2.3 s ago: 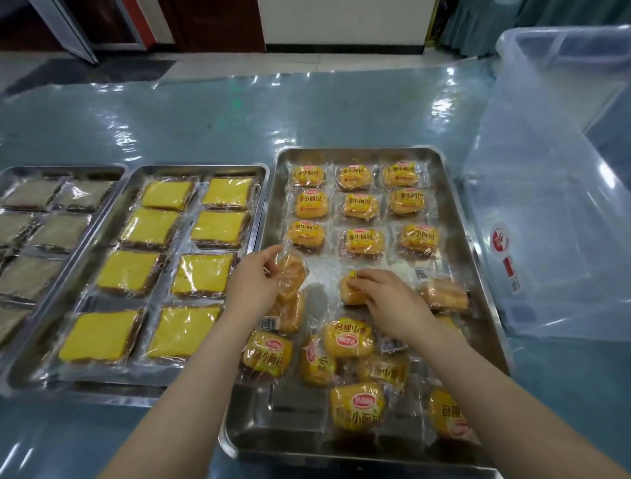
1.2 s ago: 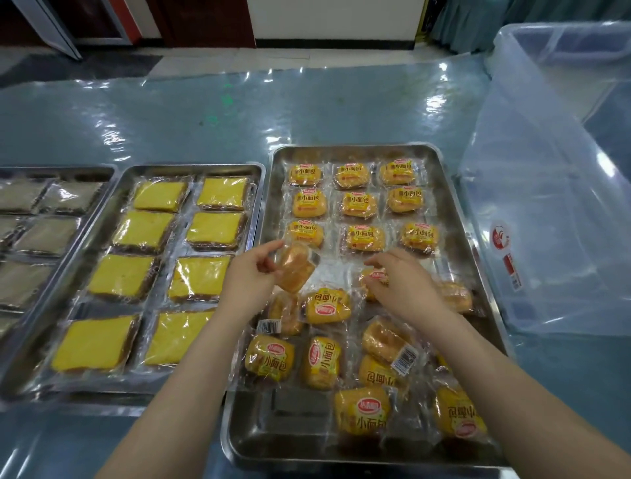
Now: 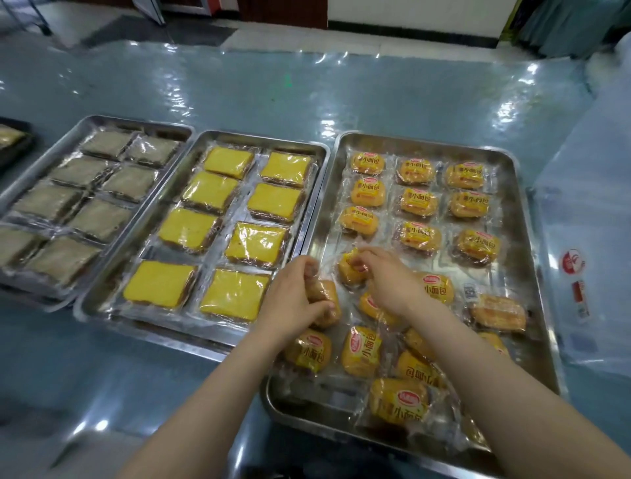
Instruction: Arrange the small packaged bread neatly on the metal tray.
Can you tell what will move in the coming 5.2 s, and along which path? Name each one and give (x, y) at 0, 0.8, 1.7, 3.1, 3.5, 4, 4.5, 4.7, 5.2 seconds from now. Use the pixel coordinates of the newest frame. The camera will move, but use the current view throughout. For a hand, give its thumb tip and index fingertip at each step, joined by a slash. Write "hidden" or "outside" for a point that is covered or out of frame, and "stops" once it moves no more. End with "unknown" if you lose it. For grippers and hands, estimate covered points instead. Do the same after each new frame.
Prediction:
small yellow packaged bread: (352, 267) (355, 262) hidden (355, 253) stops
small yellow packaged bread: (323, 299) (306, 268) (362, 264) (355, 294) (344, 293) stops
small yellow packaged bread: (309, 351) (309, 351) (309, 351) (309, 351) (319, 362) (338, 344) (327, 340) stops
small yellow packaged bread: (377, 307) (377, 307) (377, 307) (409, 343) (407, 342) (411, 339) (416, 331) stops
small yellow packaged bread: (498, 313) (498, 313) (498, 313) (498, 313) (498, 313) (498, 313) (483, 304) (485, 308) (476, 298)
left hand: (336, 305)/(320, 264) (321, 274)/(293, 257) (337, 273)/(359, 259) (361, 329)/(362, 278) (332, 350)/(334, 297) (350, 349)/(338, 286) (393, 326)/(389, 274) (401, 311)/(402, 265) (444, 315)/(443, 276)
right hand: (375, 279)/(351, 260) (357, 274)/(364, 251) (371, 280)/(385, 240) (386, 339)/(402, 300) (404, 323)/(408, 297) (419, 325)/(403, 305) (485, 317)/(468, 301) (498, 329)/(483, 298) (487, 279)/(475, 278)

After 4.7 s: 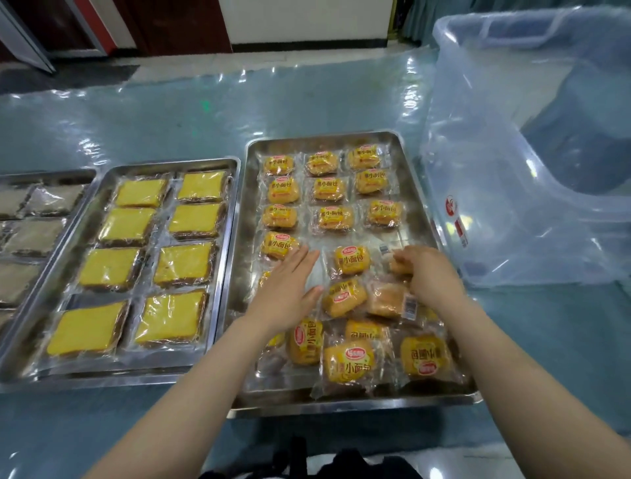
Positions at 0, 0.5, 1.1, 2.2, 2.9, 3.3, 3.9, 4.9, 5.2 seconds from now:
small yellow packaged bread: (344, 297) (344, 297) (344, 297) (337, 291) (340, 276) (341, 290) (332, 287) (338, 289) (345, 283)
small yellow packaged bread: (350, 260) (346, 250) (342, 243) (337, 246) stops
small yellow packaged bread: (400, 263) (392, 254) (396, 245) stops
small yellow packaged bread: (390, 300) (390, 300) (390, 300) (379, 295) (389, 300) (385, 291) (391, 280) stops
left hand: (323, 283)/(316, 243) (364, 276)/(358, 244) (360, 284)/(352, 244) (346, 283)/(332, 240) (333, 292)/(333, 270) (350, 314)/(340, 266) (343, 286)/(340, 270) (328, 282)/(327, 266) (350, 311)/(348, 272)
right hand: (410, 276)/(393, 254) (393, 237)/(385, 239) (389, 255)/(400, 231) (382, 299)/(383, 274) (409, 282)/(402, 281) (404, 291)/(403, 277) (401, 277)/(408, 253) (405, 302)/(393, 276) (408, 304)/(398, 282)

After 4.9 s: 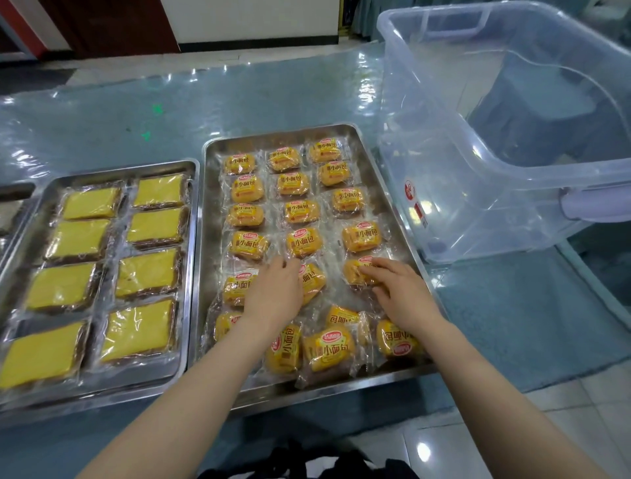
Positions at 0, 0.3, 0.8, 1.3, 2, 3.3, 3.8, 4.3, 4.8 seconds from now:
small yellow packaged bread: (228, 326) (228, 326) (228, 326) (228, 326) (228, 326) (248, 329) (260, 329) (250, 323) (240, 317)
small yellow packaged bread: (328, 347) (328, 347) (328, 347) (328, 347) (328, 347) (332, 346) (313, 293) (318, 296) (318, 301)
small yellow packaged bread: hidden hidden (392, 292) (385, 284) (373, 272) (379, 284) stops
small yellow packaged bread: (360, 271) (359, 268) (355, 254) stops
left hand: (300, 275)/(298, 259) (324, 301)/(319, 264) (329, 329)/(325, 298) (324, 319)/(322, 292) (324, 303)/(324, 288) (273, 339)/(268, 298) (271, 347)/(269, 305) (271, 327)/(265, 290) (272, 364)/(281, 316)
right hand: (376, 286)/(362, 263) (379, 288)/(368, 267) (394, 315)/(389, 281) (382, 293)/(383, 267) (392, 283)/(374, 262) (334, 348)/(328, 320) (316, 289)/(314, 271) (331, 304)/(317, 267) (340, 312)/(319, 283)

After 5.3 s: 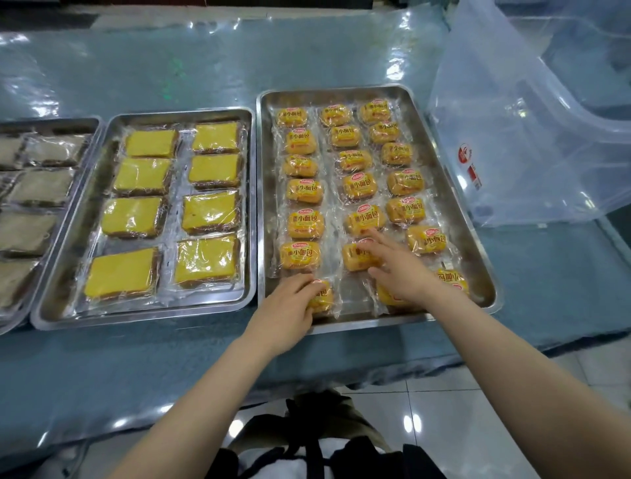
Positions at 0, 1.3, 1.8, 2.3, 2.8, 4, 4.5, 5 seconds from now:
small yellow packaged bread: (390, 293) (370, 278) (369, 294) (365, 295) (376, 293) stops
small yellow packaged bread: (453, 281) (453, 281) (453, 281) (453, 281) (439, 287) (458, 292) (434, 286) (431, 285)
left hand: (307, 305)/(324, 277) (312, 302)/(323, 278) (312, 302)/(324, 279) (312, 301)/(323, 278) (340, 289)/(341, 258) (361, 285)/(350, 254) (367, 287)/(350, 252) (369, 288)/(350, 251)
right hand: (370, 268)/(356, 241) (382, 291)/(362, 253) (364, 287)/(378, 276) (362, 310)/(358, 278) (435, 292)/(434, 262) (465, 282)/(482, 295) (435, 286)/(431, 281) (403, 293)/(403, 241)

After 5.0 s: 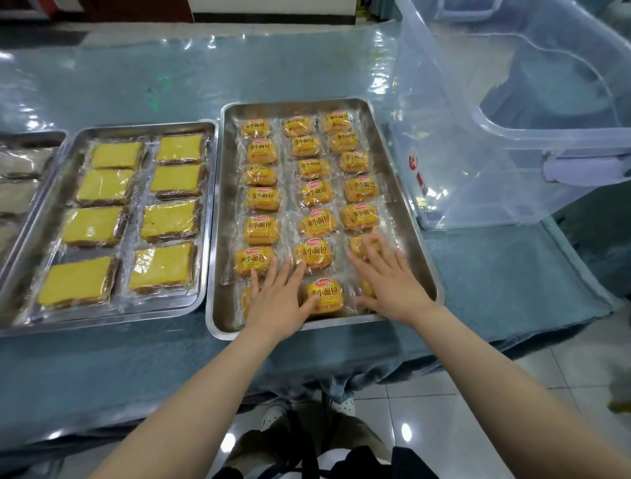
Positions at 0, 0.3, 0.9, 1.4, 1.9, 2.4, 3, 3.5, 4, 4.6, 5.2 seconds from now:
left hand: (317, 291)/(301, 256) (317, 293)/(301, 254) (300, 285)/(267, 245) (288, 295)/(270, 247) (290, 292)/(274, 246) (296, 251)/(284, 216) (294, 251)/(278, 219) (296, 209)/(278, 180) (290, 220)/(269, 191) (347, 238)/(331, 200) (352, 240)/(337, 202)
right hand: (352, 295)/(349, 245) (341, 296)/(346, 241) (359, 269)/(364, 235) (305, 286)/(301, 248) (315, 278)/(315, 243) (320, 233)/(312, 212) (310, 237)/(308, 214) (309, 208)/(309, 179) (304, 211)/(306, 185) (353, 237)/(361, 202) (352, 231)/(362, 198)

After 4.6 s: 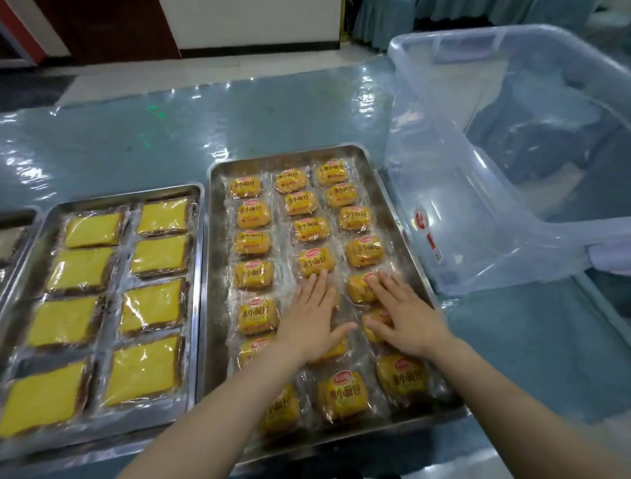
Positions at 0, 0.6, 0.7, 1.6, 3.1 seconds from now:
left hand: (357, 322)/(334, 273) (362, 325)/(340, 274) (357, 305)/(337, 259) (308, 262)/(297, 234) (283, 240)/(267, 209)
right hand: (363, 319)/(368, 273) (361, 312)/(368, 269) (360, 291)/(364, 255) (329, 245)/(323, 226) (322, 240)/(333, 207)

